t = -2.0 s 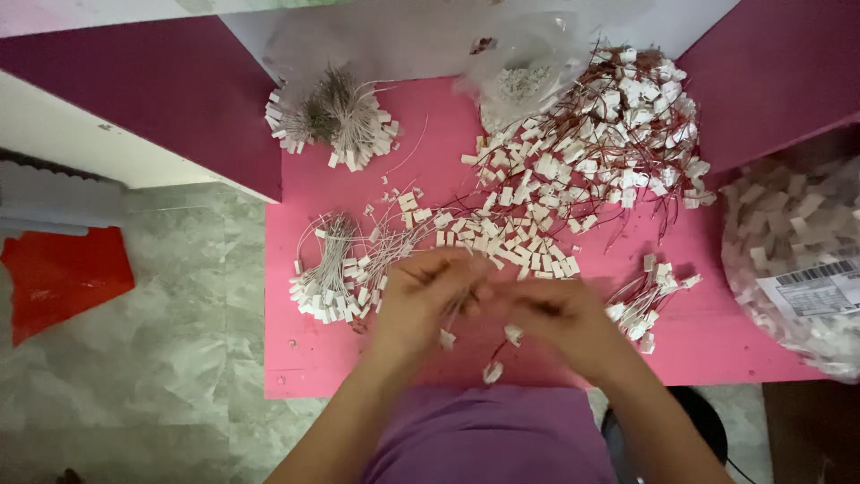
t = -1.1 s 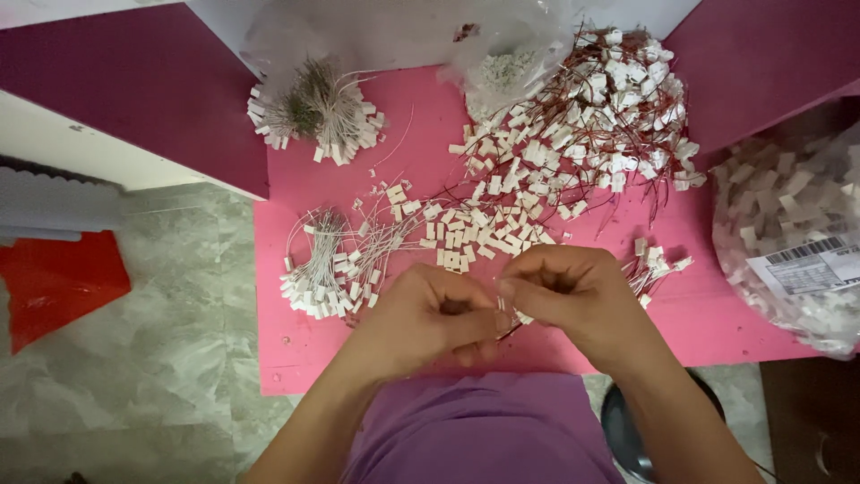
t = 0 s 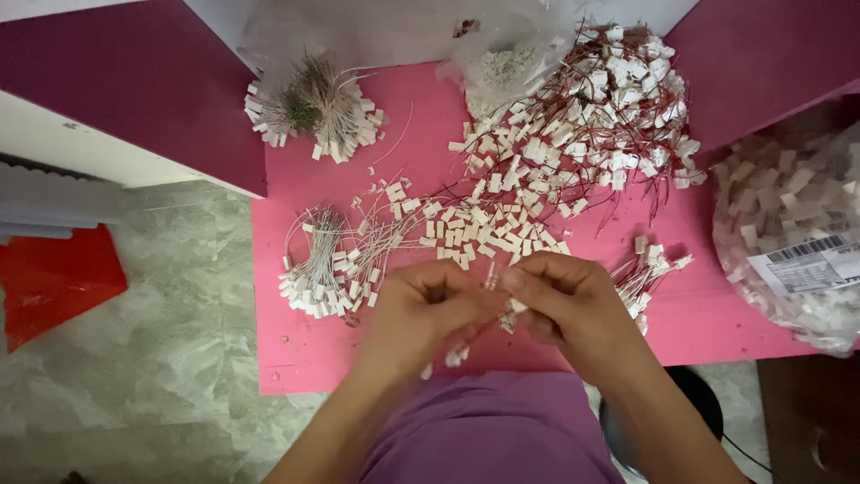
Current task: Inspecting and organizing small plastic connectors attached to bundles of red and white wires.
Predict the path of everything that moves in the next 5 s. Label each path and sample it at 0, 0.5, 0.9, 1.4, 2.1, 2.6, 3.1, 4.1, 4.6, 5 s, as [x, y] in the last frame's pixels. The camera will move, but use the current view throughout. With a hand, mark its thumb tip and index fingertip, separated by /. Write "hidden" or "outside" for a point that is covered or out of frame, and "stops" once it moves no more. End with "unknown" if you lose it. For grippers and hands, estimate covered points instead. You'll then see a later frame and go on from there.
red and white wire assembly with white connectors: [505, 309] [512, 309] [512, 302] [510, 302] [499, 299] [501, 288] [531, 294] [546, 265] [608, 254] [569, 274]
left hand: [491, 301]/[481, 313] [486, 325]/[480, 329] [490, 330]/[481, 332] [487, 326]/[476, 333] [487, 312]/[481, 317] [489, 295]/[485, 302] [453, 330]/[465, 307] [435, 262]/[440, 246] [514, 305]/[514, 290] [529, 295]/[522, 288]
right hand: [515, 280]/[508, 292] [535, 287]/[515, 292] [535, 285]/[516, 288] [531, 289]/[513, 290] [507, 292]/[494, 292] [516, 279]/[501, 275] [599, 268]/[581, 260] [619, 258]/[603, 252] [661, 254]/[648, 255] [573, 275]/[565, 270]

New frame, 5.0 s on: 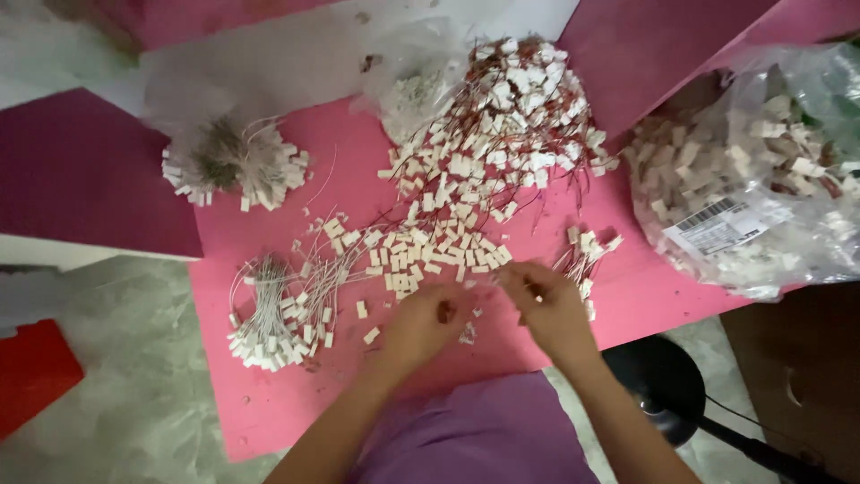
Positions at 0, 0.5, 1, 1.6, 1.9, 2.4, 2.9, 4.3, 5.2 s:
red and white wire assembly with white connectors: [503, 278] [458, 299] [462, 296] [461, 299] [516, 306] [542, 271] hidden hidden hidden
red wire with white connector: hidden hidden hidden hidden hidden hidden hidden [408, 295] [410, 332]
left hand: [473, 305]/[466, 299] [448, 292]/[449, 282] [446, 301]/[453, 284] [457, 309]/[454, 292] [459, 318]/[457, 281] [368, 310]/[367, 297] [391, 301]/[388, 290] [390, 250]/[399, 246] [426, 292]/[431, 292]
right hand: [505, 279]/[499, 275] [465, 303]/[456, 311] [480, 285]/[468, 282] [473, 290]/[467, 295] [559, 281]/[544, 280] [539, 245]/[538, 242] [478, 221]/[472, 229] [408, 325]/[418, 319] [443, 272]/[428, 271]

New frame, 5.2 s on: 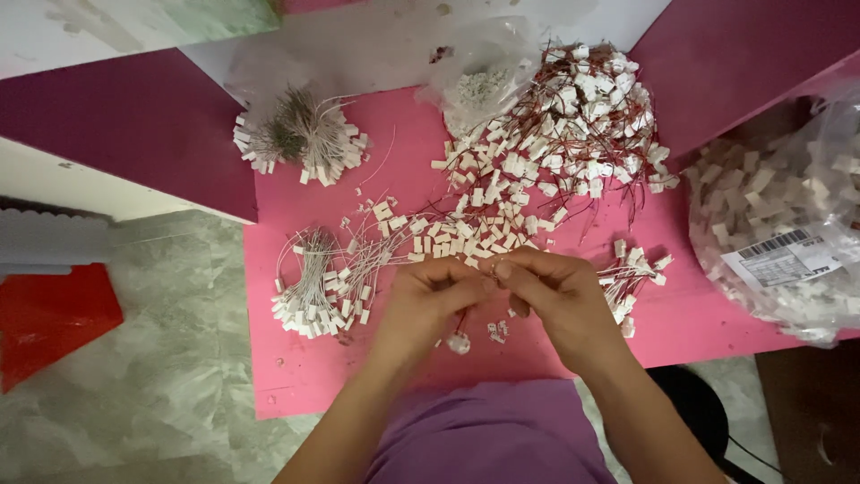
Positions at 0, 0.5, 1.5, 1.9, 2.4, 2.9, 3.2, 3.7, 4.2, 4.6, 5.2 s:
red wire with white connector: [461, 325] [438, 332] [432, 335] [444, 327] [444, 329] [433, 329] [433, 328] [431, 327] [426, 328] [439, 317] [473, 284]
small white connector housing: hidden [546, 278] [519, 259] [499, 268] [495, 267] [498, 265] [499, 265] [497, 266] [489, 273] stops
left hand: [482, 288]/[486, 289] [466, 292]/[462, 301] [460, 296]/[459, 300] [475, 293]/[475, 291] [478, 295]/[478, 290] [466, 287]/[464, 295] [468, 285]/[463, 289] [467, 283]/[464, 291] [462, 292]/[455, 302] [465, 301]/[461, 301] [465, 288]/[470, 286]
right hand: [504, 271]/[486, 268] [538, 272]/[555, 251] [525, 259]/[523, 245] [513, 263]/[492, 251] [514, 261]/[500, 250] [515, 261]/[497, 249] [515, 263]/[498, 253] [510, 265]/[494, 254] [504, 271]/[484, 262] stops

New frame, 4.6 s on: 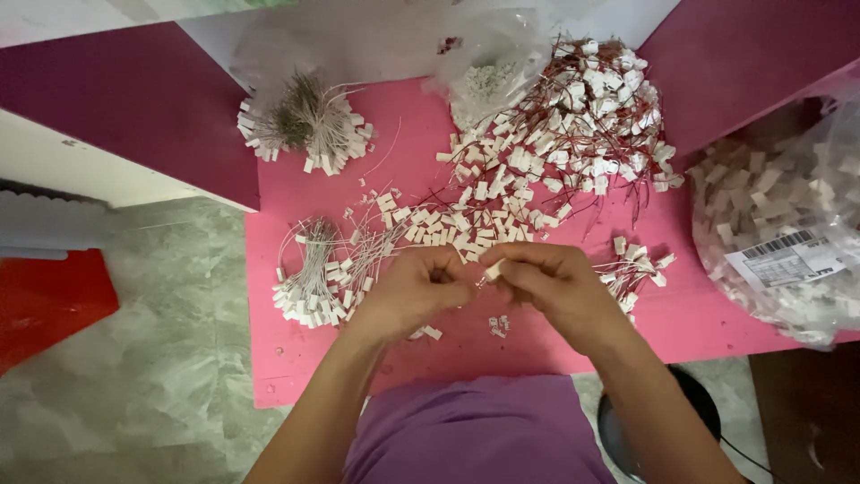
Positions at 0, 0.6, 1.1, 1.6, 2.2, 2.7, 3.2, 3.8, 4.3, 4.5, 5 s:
red wire with white connector: [441, 309] [476, 276] [479, 277] [482, 273] hidden hidden hidden [551, 301] [510, 332] [496, 330] [509, 284]
small white connector housing: [493, 270] [493, 269] [487, 274] [489, 271] [497, 267] [494, 269] [494, 273] [580, 291] [523, 314] [515, 307] [516, 280]
left hand: [467, 293]/[463, 294] [468, 281]/[473, 279] [473, 271]/[471, 279] [473, 274]/[471, 279] [477, 288]/[483, 265] [473, 280]/[475, 267] [490, 286]/[480, 276] [507, 305]/[506, 293] [491, 295]/[504, 286] [499, 284]/[503, 273] [506, 288]/[509, 271]
right hand: [507, 269]/[487, 260] [508, 262]/[490, 260] [501, 271]/[485, 264] [503, 265]/[487, 258] [512, 258]/[498, 262] [506, 256]/[493, 267] [505, 263]/[490, 267] [588, 277]/[580, 284] [517, 299]/[513, 306] [511, 293]/[505, 304] [529, 270]/[523, 270]

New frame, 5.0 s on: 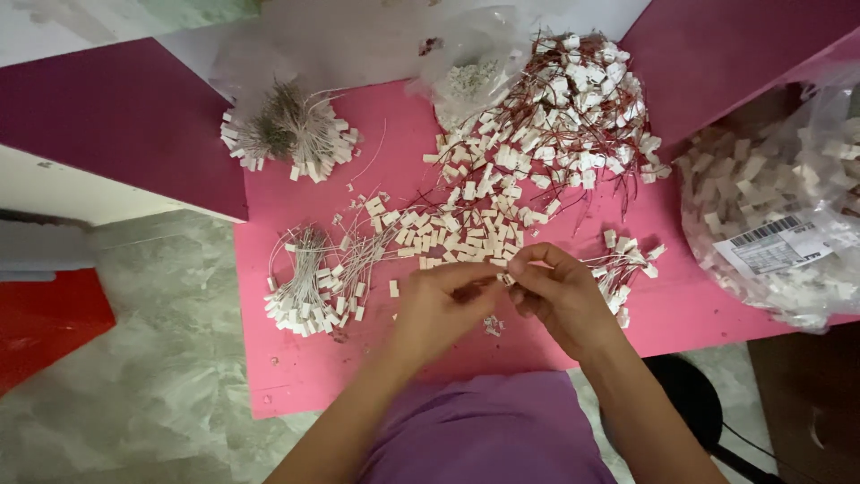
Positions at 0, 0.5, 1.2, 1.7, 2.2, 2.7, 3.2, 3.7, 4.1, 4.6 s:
red wire with white connector: [500, 282] [498, 284] [481, 334] [444, 355] [496, 339] [494, 340] [498, 367] [444, 244] [452, 338] [434, 292]
small white connector housing: [507, 278] [500, 280] [497, 309] [446, 329] [474, 311] [473, 316] [479, 349] hidden hidden hidden
white wire with white connector: hidden hidden [366, 279] [409, 277] [437, 288] [423, 273] [424, 293] [422, 316] [369, 311] [391, 296]
left hand: [496, 287]/[498, 269] [491, 290]/[495, 271] [370, 305]/[361, 303] [414, 294]/[418, 303] [410, 286]/[419, 287] [434, 285]/[441, 284] [397, 247]/[408, 245] [436, 277]/[443, 286] [373, 267]/[386, 270] [378, 261]/[391, 263]
right hand: [519, 268]/[514, 268] [509, 265]/[512, 273] [491, 284]/[498, 306] [422, 320]/[420, 313] [453, 295]/[441, 298] [450, 294]/[437, 305] [448, 329]/[446, 333] [450, 266]/[438, 245] [421, 285]/[412, 281] [408, 237]/[402, 230]

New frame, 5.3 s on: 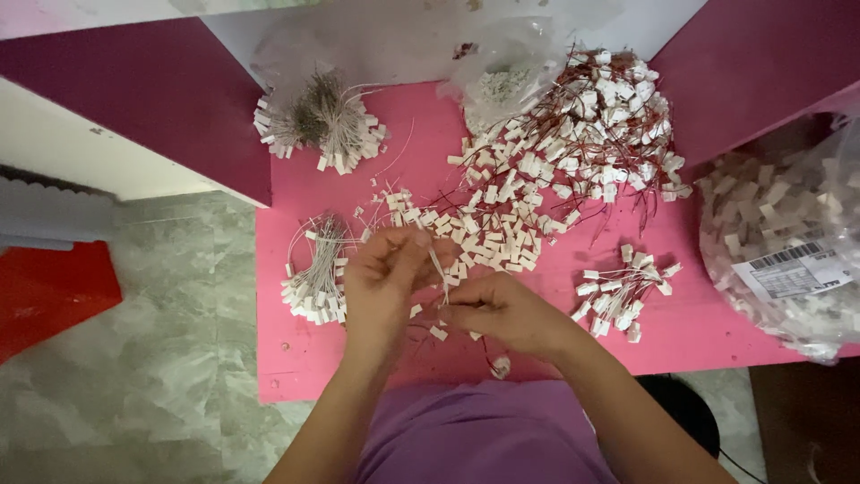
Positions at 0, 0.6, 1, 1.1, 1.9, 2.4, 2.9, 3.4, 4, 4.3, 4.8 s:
red wire with white connector: [489, 354] [506, 362] [526, 317] [528, 319] [531, 320] [534, 321] [533, 321] [530, 322] [513, 329] [505, 305] [503, 303]
small white connector housing: [474, 335] [490, 343] [524, 290] [526, 291] [531, 294] [534, 297] [530, 300] [526, 302] [515, 298] [506, 284] [505, 287]
white wire with white connector: [441, 274] [445, 283] [456, 322] [460, 322] [465, 323] [449, 330] [451, 331] [449, 330] [449, 317] [487, 302] [491, 304]
left hand: [413, 236]/[425, 237] [427, 250]/[439, 248] [465, 277]/[475, 278] [475, 284]/[482, 289] [477, 276]/[489, 291] [461, 277]/[478, 289] [476, 281]/[474, 307] [473, 282]/[471, 301] [470, 289]/[473, 296] [477, 311]/[480, 319] [481, 315]/[480, 322]
right hand: [446, 322]/[439, 326] [461, 325]/[450, 329] [500, 266]/[481, 262] [506, 262]/[489, 260] [510, 261]/[498, 263] [510, 267]/[503, 270] [504, 274]/[498, 273] [502, 273]/[498, 275] [494, 271]/[488, 273] [507, 256]/[497, 270] [504, 257]/[496, 270]

